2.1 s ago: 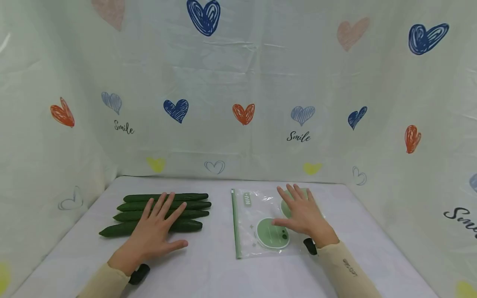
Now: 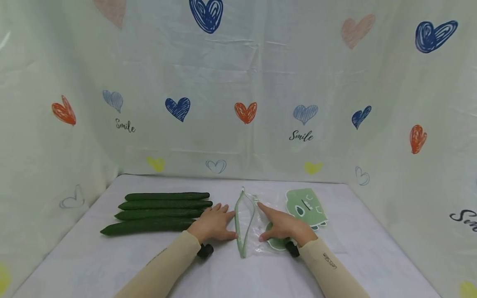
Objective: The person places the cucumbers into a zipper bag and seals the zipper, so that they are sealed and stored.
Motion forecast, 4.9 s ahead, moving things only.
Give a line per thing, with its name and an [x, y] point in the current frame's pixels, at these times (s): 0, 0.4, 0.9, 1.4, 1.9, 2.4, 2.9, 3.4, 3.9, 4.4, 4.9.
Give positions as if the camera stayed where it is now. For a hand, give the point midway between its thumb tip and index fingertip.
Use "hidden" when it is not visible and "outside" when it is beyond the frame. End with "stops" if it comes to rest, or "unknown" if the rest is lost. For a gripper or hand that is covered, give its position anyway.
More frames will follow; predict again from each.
right hand: [256, 222] [253, 225] [250, 222] [246, 223] [244, 217] [249, 212] [248, 216] [248, 211] stops

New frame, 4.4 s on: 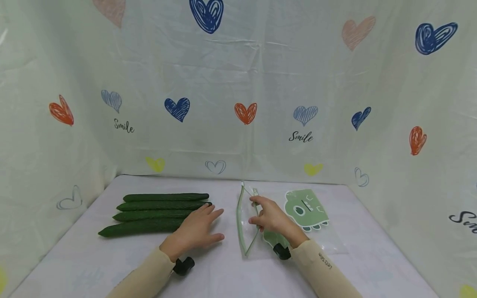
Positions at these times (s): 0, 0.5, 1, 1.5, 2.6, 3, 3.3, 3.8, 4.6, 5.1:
thick green cucumber: [151, 226] [151, 226] [151, 227] [151, 228] [177, 229] [177, 229] [176, 229] [184, 225] [227, 227] [242, 231]
left hand: [220, 226] [188, 227] [169, 229] [165, 230] [191, 232] [177, 235] [174, 235] [183, 231] [228, 232] [234, 235]

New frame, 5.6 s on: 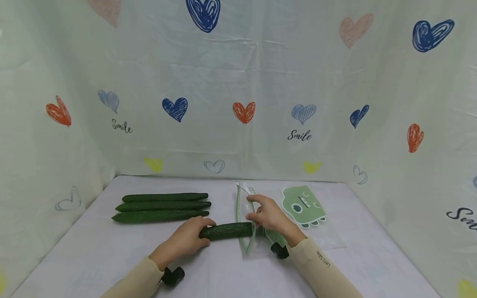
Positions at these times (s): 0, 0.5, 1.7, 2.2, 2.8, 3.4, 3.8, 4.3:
thick green cucumber: [238, 230] [239, 229] [266, 234] [265, 233] [266, 233] [270, 228] [279, 227] [283, 229]
left hand: [210, 237] [208, 233] [238, 241] [232, 239] [232, 240] [236, 232] [245, 230] [247, 239]

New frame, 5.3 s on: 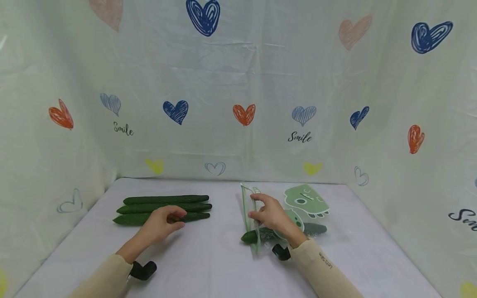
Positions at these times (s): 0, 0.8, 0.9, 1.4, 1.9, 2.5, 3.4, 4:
tapered green cucumber: [162, 218] [161, 218] [161, 217] [160, 221] [168, 221] [204, 227] [240, 227] [237, 228]
left hand: [181, 222] [155, 220] [155, 220] [155, 224] [163, 224] [200, 230] [228, 232] [203, 235]

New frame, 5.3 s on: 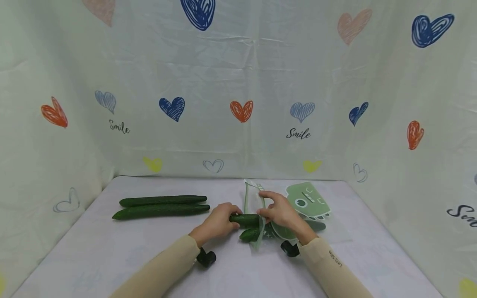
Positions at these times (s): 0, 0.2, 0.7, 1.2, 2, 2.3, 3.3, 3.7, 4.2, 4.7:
tapered green cucumber: [268, 221] [276, 221] [278, 221] [283, 220] stops
long green cucumber: [161, 210] [161, 210] [161, 210] [161, 210] [161, 210] [161, 210] [160, 211] [160, 212] [168, 215] [199, 214]
left hand: [238, 223] [246, 224] [235, 227] [239, 225] [227, 225] [189, 214] [159, 212] [159, 214] [167, 217] [198, 217]

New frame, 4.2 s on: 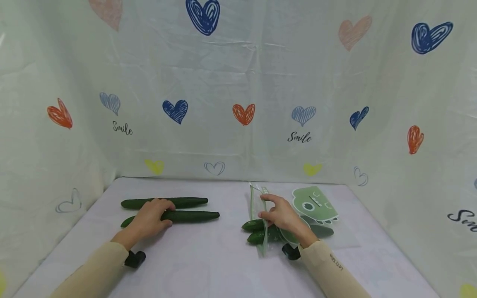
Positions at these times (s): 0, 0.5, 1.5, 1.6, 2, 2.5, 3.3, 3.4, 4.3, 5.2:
long green cucumber: [170, 217] [200, 216] [243, 217] [243, 217] [242, 217] [242, 217] [270, 213] [275, 213] [278, 212] [283, 210]
left hand: [169, 219] [200, 219] [229, 221] [225, 221] [207, 224] [206, 224] [239, 216] [244, 215] [239, 218] [249, 213]
right hand: [257, 207] [257, 207] [256, 207] [257, 207] [256, 208] [256, 208] [257, 207] [257, 206] [267, 207] [268, 208]

